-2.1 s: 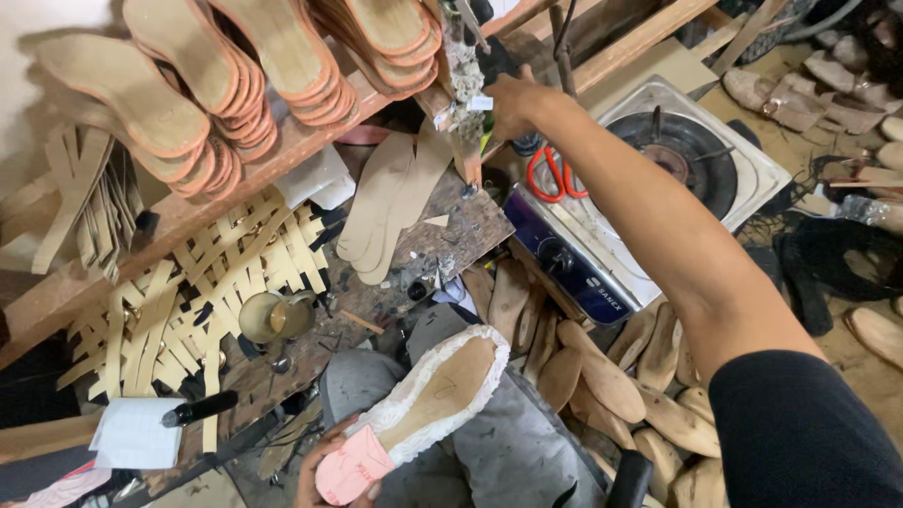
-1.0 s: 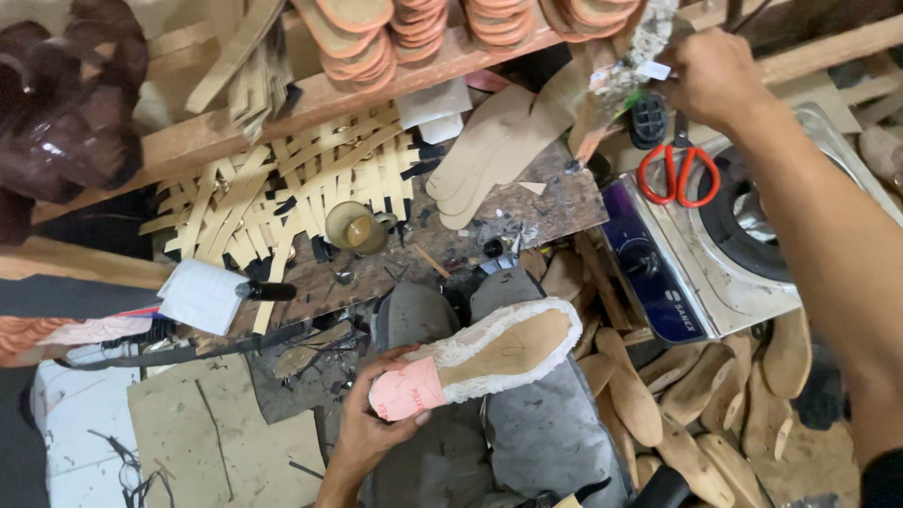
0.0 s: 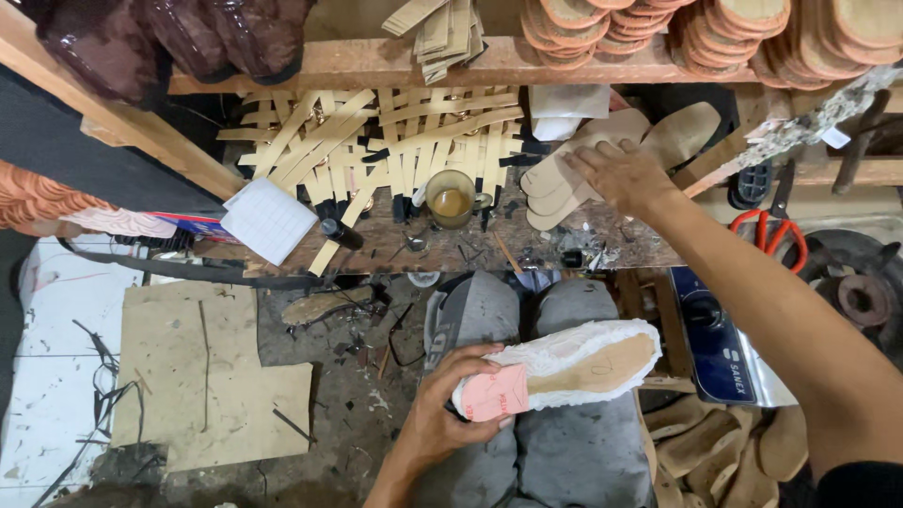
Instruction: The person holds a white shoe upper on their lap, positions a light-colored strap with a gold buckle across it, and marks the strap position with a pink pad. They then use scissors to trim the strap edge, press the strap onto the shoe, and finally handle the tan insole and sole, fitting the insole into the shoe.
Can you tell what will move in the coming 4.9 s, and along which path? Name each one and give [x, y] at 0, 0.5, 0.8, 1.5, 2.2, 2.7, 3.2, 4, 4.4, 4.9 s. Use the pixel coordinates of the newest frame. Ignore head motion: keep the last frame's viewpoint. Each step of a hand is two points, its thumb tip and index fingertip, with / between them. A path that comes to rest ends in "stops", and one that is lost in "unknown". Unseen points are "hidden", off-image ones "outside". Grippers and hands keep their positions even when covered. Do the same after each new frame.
white lace shoe upper on wooden last: [559, 368] [548, 360] [547, 358] [553, 350] [580, 360] [583, 346] [575, 347] [576, 374] [579, 373] [584, 364]
pink heel pad: [494, 392] [485, 384] [485, 381] [489, 372] [513, 372] [523, 358] [520, 355] [519, 372] [518, 369] [508, 367]
stack of tan insoles: [600, 167] [588, 145] [591, 136] [589, 146] [584, 161] stops
left hand: [503, 421]/[494, 370] [494, 411]/[484, 360] [493, 406]/[484, 356] [499, 398]/[494, 346] [521, 402]/[515, 348] [530, 392]/[520, 335] [523, 389]/[516, 332] [522, 411]/[512, 351] [518, 408]/[515, 348] [516, 406]/[516, 346]
right hand: [607, 186]/[569, 156] [583, 170]/[551, 154] [594, 148]/[571, 138] [609, 163]/[590, 146] [796, 137]/[787, 116] [751, 144]/[756, 122] unknown

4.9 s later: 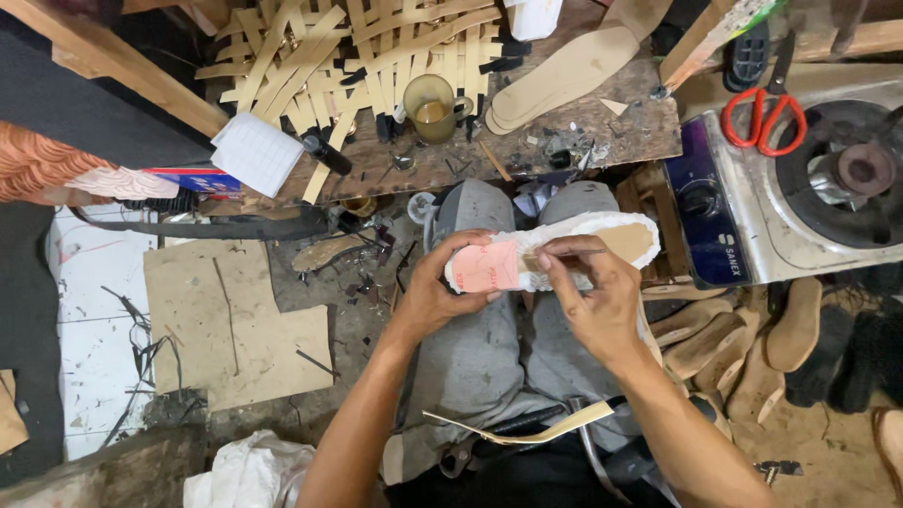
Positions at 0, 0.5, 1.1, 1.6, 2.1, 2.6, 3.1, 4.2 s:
white lace shoe upper on wooden last: [553, 251] [551, 244] [549, 242] [546, 247] [539, 238] [513, 207] [500, 185] [358, 275]
pink heel pad: [485, 267] [483, 263] [479, 258] [470, 260] [453, 269] [578, 75] [573, 84] [573, 84]
cream strap with gold buckle: [497, 437] [497, 437] [497, 437] [497, 437] [497, 437] [497, 437] [497, 437] [470, 443]
thin pen refill: [567, 258] [556, 258] [548, 251] [540, 237] [487, 261] [607, 100] [605, 76] [606, 61]
left hand: [492, 298]/[487, 241] [489, 290]/[486, 234] [491, 286]/[484, 231] [489, 287]/[481, 234] [479, 291]/[466, 230] [463, 259]/[451, 198] [451, 228]/[438, 177] [336, 314]/[375, 272]
right hand: [546, 259]/[551, 251] [533, 259]/[536, 251] [529, 253]/[531, 247] [540, 248]/[539, 241] [495, 290]/[488, 239] [573, 88]/[592, 41] [615, 56]/[596, 25] [505, 447]/[507, 427]

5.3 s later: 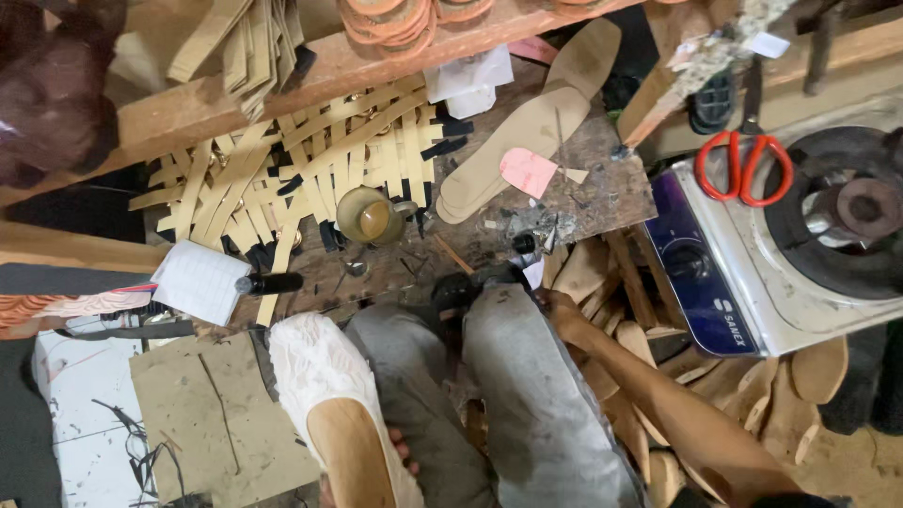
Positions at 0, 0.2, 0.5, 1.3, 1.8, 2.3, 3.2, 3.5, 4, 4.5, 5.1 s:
white lace shoe upper on wooden last: [339, 416] [337, 397] [344, 383] [441, 416] [519, 438] [511, 430] [506, 433] [507, 431] [485, 430] [498, 386] [367, 444]
clear pen with black grip: hidden hidden hidden [666, 361] outside [554, 487] [538, 493] [542, 502] [631, 222] [578, 170] [578, 170]
left hand: [336, 454]/[385, 414] [367, 406]/[398, 384] [387, 389]/[409, 375] [428, 482]/[415, 411] outside/[471, 464] outside/[412, 478] outside/[405, 481] outside/[407, 474] outside/[404, 459] [467, 451]/[460, 382] outside/[368, 463]
right hand: [528, 299]/[522, 294] [495, 279]/[493, 285] [493, 266]/[499, 262] [632, 367]/[626, 356] outside [490, 490]/[488, 473] [478, 491]/[480, 477] [479, 494]/[482, 480] [604, 257]/[617, 232] [599, 200]/[617, 177] outside

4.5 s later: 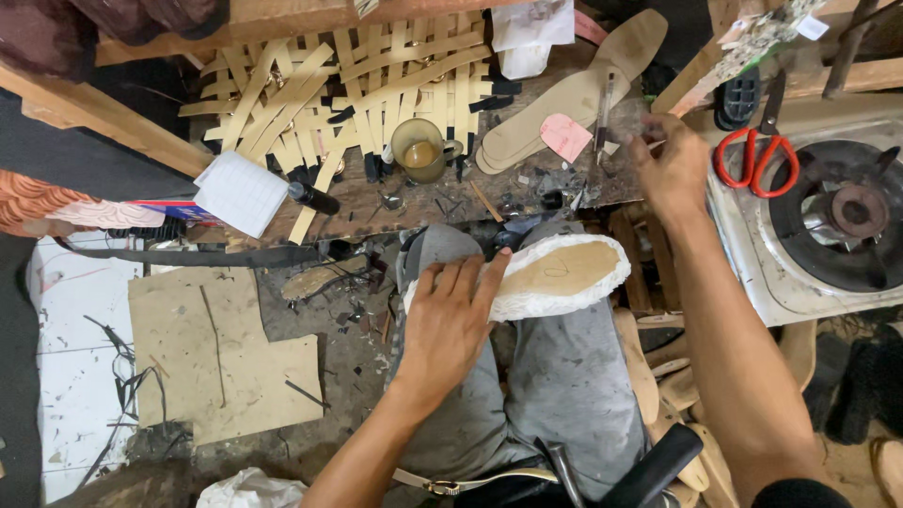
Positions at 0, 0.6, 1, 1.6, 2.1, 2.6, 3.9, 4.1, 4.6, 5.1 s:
white lace shoe upper on wooden last: [522, 279] [409, 299] [389, 421] [476, 471] [478, 458] [478, 458] [497, 506] [495, 504] outside outside
cream strap with gold buckle: [443, 487] [454, 488] [555, 375] [520, 403] [470, 503] outside outside outside outside outside
left hand: [491, 323]/[502, 249] [402, 374]/[411, 312] [361, 504]/[401, 432] outside/[437, 468] outside outside outside outside outside outside
right hand: [627, 141]/[645, 124] outside/[476, 507] [567, 442]/[557, 421] [539, 440]/[529, 438] [558, 476]/[558, 479] [547, 487]/[551, 496] outside outside outside outside

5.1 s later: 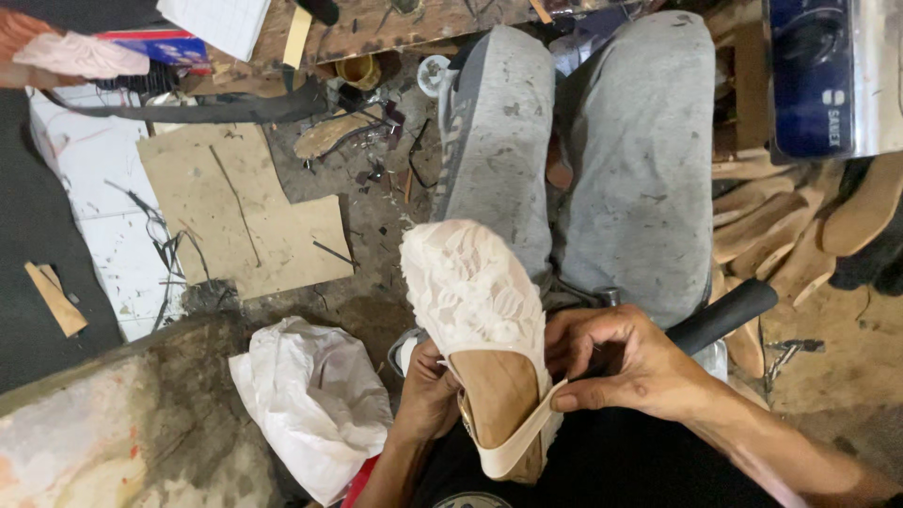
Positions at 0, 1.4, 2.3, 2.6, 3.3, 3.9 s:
white lace shoe upper on wooden last: [480, 346] [560, 420] [643, 57] [646, 78] [616, 76] [610, 73]
cream strap with gold buckle: [494, 452] [510, 459] [562, 212] [582, 115] [578, 122] [572, 123]
left hand: [463, 368]/[469, 348] [535, 375]/[532, 367] [595, 119]/[597, 72] [588, 144]/[600, 49] [553, 142]/[564, 25] [552, 139]/[565, 41]
right hand: [560, 402]/[583, 389] [603, 390]/[581, 380] [684, 147]/[686, 125] [587, 154]/[596, 109] [591, 135]/[589, 121] [590, 137]/[589, 120]

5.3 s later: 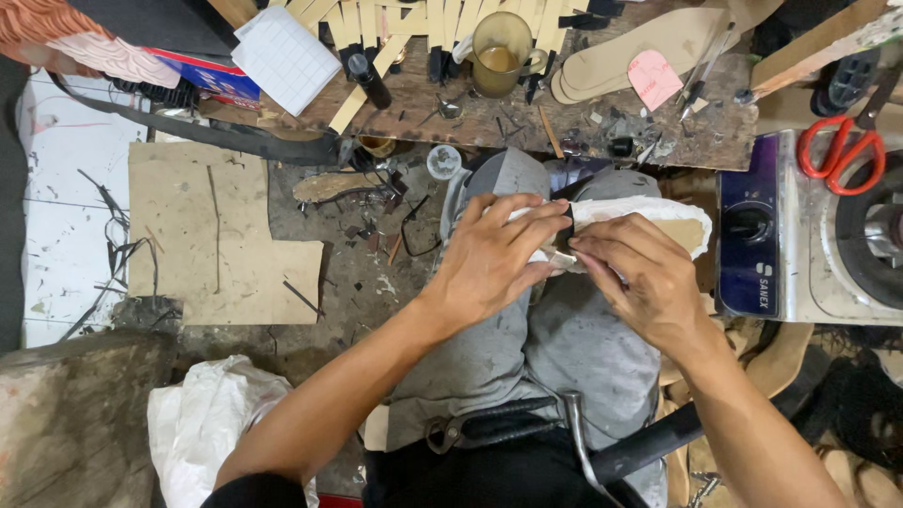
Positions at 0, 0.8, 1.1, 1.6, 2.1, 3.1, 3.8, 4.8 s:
white lace shoe upper on wooden last: [600, 229] [603, 211] [600, 209] [600, 214] [592, 216] [586, 212] [580, 212] [596, 202]
cream strap with gold buckle: [562, 254] [559, 239] [559, 215] [561, 211] [556, 214] [556, 222] [553, 216] [564, 209]
red-handled scissors: [847, 141] [847, 141] [847, 141] [854, 131] [861, 240] [672, 268] [686, 270] [733, 55]
left hand: [552, 272]/[565, 220] [551, 262]/[565, 193] [549, 253]/[557, 189] [547, 259]/[556, 195] [541, 257]/[552, 196] [535, 256]/[537, 225] [530, 253]/[540, 207] [545, 252]/[560, 187]
right hand: [580, 258]/[579, 243] [576, 249]/[575, 230] [580, 223]/[579, 198] [822, 137]/[852, 126] [842, 230]/[848, 223] [662, 295]/[688, 299] [678, 306]/[717, 288] [579, 233]/[580, 198]

